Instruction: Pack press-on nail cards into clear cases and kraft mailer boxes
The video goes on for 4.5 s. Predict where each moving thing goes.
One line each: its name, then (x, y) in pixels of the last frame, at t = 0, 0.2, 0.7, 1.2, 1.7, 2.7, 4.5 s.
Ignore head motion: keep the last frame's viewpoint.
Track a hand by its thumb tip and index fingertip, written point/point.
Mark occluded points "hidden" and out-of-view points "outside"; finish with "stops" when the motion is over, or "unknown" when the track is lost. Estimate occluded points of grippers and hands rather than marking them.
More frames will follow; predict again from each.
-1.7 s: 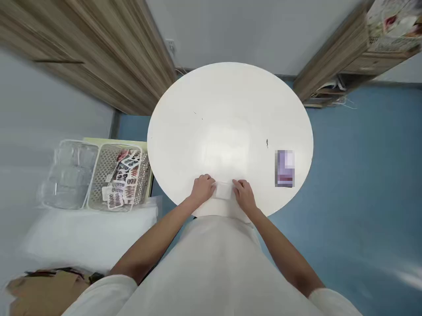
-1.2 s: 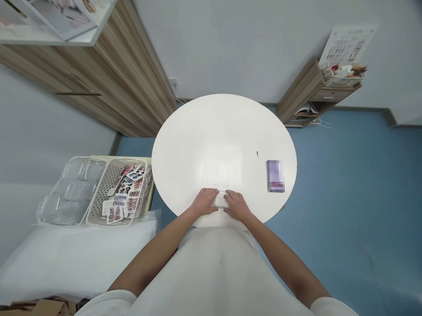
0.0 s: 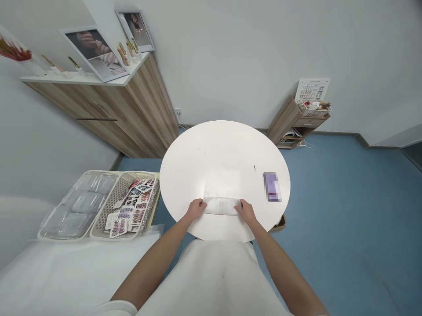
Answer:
left hand: (205, 205)/(203, 209) (204, 206)/(205, 202) (218, 221)/(222, 209) (218, 209)/(219, 206) (210, 203)/(209, 197) (221, 224)/(225, 213) unknown
right hand: (237, 206)/(236, 206) (239, 209)/(240, 200) (229, 221)/(226, 211) (231, 207)/(228, 203) (232, 201)/(228, 198) (233, 217)/(236, 213) (223, 217)/(224, 201)

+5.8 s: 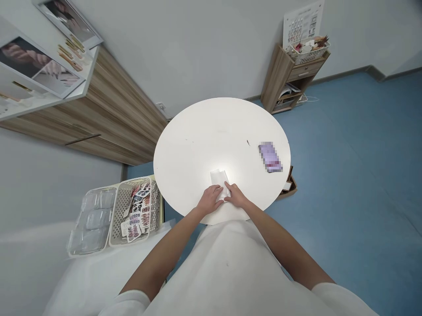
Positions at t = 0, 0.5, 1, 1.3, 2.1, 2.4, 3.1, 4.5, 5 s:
white foam-wrapped nail case: (221, 185) (221, 188) (226, 200) (224, 193) (225, 187) (225, 187) (175, 183) (170, 180) (170, 180)
left hand: (223, 201)/(224, 190) (221, 205)/(223, 187) (224, 211)/(228, 199) (222, 200)/(224, 198) (217, 195)/(212, 195) (221, 193)/(217, 193) (176, 195)/(171, 189) (185, 216)/(183, 213) (167, 255)/(166, 248)
right hand: (225, 199)/(226, 182) (228, 203)/(221, 185) (232, 212)/(227, 196) (229, 199)/(228, 197) (236, 197)/(234, 188) (233, 197)/(231, 190) (184, 192)/(183, 184) (203, 208)/(198, 200) (182, 234)/(179, 230)

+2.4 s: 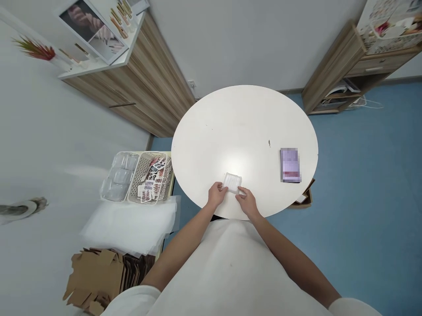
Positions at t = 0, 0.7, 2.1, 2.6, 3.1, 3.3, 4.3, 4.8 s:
white foam-wrapped nail case: (232, 183) (187, 166) (183, 161) stops
kraft cardboard mailer box: (96, 276) (96, 276) (96, 276) (96, 276) (96, 276) (96, 276) (94, 289) (109, 294)
left hand: (226, 188)/(222, 186) (186, 176)/(182, 169) (188, 198)/(188, 194) (166, 226)/(167, 219) (113, 290)/(115, 282) (113, 298)/(114, 290) (105, 311)/(113, 300) outside
right hand: (237, 196)/(238, 187) (192, 176)/(193, 168) (206, 197)/(204, 187) (182, 213)/(180, 209) (132, 266)/(132, 258) (127, 275)/(124, 262) (100, 300)/(102, 268) (113, 302)/(124, 261)

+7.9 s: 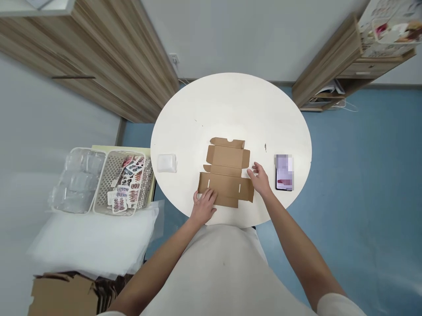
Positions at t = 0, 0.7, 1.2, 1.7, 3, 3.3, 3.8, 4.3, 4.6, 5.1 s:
kraft cardboard mailer box: (225, 176) (224, 174) (219, 185) (215, 190) (212, 191) (212, 192) (212, 193) (216, 195) (218, 197) (222, 199)
left hand: (214, 208)/(219, 194) (210, 197)/(216, 182) (207, 204)/(216, 184) (195, 208)/(189, 187) (193, 199)/(195, 192) (197, 202)/(195, 187) (199, 217)/(202, 186) (203, 223)/(202, 189) (208, 228)/(206, 193) (216, 233)/(208, 197)
right hand: (249, 170)/(254, 162) (242, 163)/(240, 165) (230, 193)/(240, 172) (228, 212)/(225, 188) (217, 222)/(219, 190) (218, 221)/(220, 190) (219, 219)/(226, 190) (235, 209)/(244, 197) (232, 213)/(236, 202) (239, 214)/(241, 200)

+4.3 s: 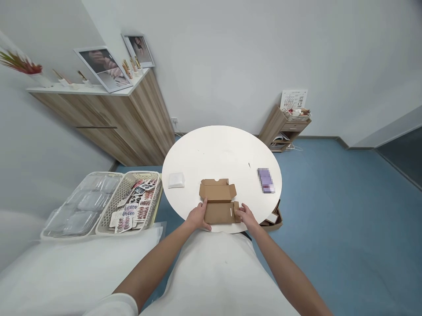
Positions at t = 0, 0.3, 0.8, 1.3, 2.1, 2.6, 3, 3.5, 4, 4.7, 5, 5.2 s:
white foam-wrapped nail case: (176, 180) (176, 180) (176, 180) (176, 180) (176, 180) (176, 180) (176, 180) (177, 182) (196, 183) (228, 193) stops
kraft cardboard mailer box: (219, 203) (221, 205) (224, 206) (230, 194) (230, 185) stops
left hand: (210, 231)/(207, 199) (216, 235)/(211, 202) (224, 237)/(213, 206) (230, 216)/(218, 192) (230, 207)/(215, 187) (226, 209)/(211, 192) (189, 194)/(180, 186) (173, 189)/(170, 182) (192, 192)/(190, 184) (230, 200)/(228, 195) (229, 201)/(228, 193) (224, 197)/(219, 186)
right hand: (237, 210)/(242, 204) (235, 216)/(236, 209) (241, 218)/(240, 208) (241, 208)/(244, 199) (238, 206)/(244, 190) (242, 201)/(250, 190) (235, 188)/(241, 178) (177, 187)/(182, 180) (201, 193)/(201, 184) (232, 203)/(231, 194) (232, 204)/(231, 194) (241, 200)/(240, 192)

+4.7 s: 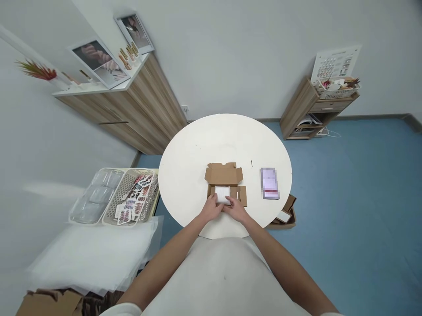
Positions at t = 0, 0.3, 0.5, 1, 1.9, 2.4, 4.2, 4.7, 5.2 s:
kraft cardboard mailer box: (224, 186) (224, 186) (224, 187) (225, 188) (221, 188) (221, 186) (222, 204) (216, 205) (213, 206)
left hand: (222, 204)/(222, 197) (221, 205)/(221, 195) (215, 200)/(212, 188) (220, 199)/(210, 187) (217, 201)/(206, 183) (211, 196)/(207, 183) (210, 214)/(210, 200) (203, 214)/(200, 197) (199, 211)/(197, 197)
right hand: (224, 208)/(225, 196) (223, 209)/(225, 196) (233, 206)/(235, 195) (239, 200)/(242, 195) (235, 196)/(235, 183) (229, 195)/(232, 181) (241, 223)/(238, 199) (228, 222)/(230, 201) (225, 211)/(228, 199)

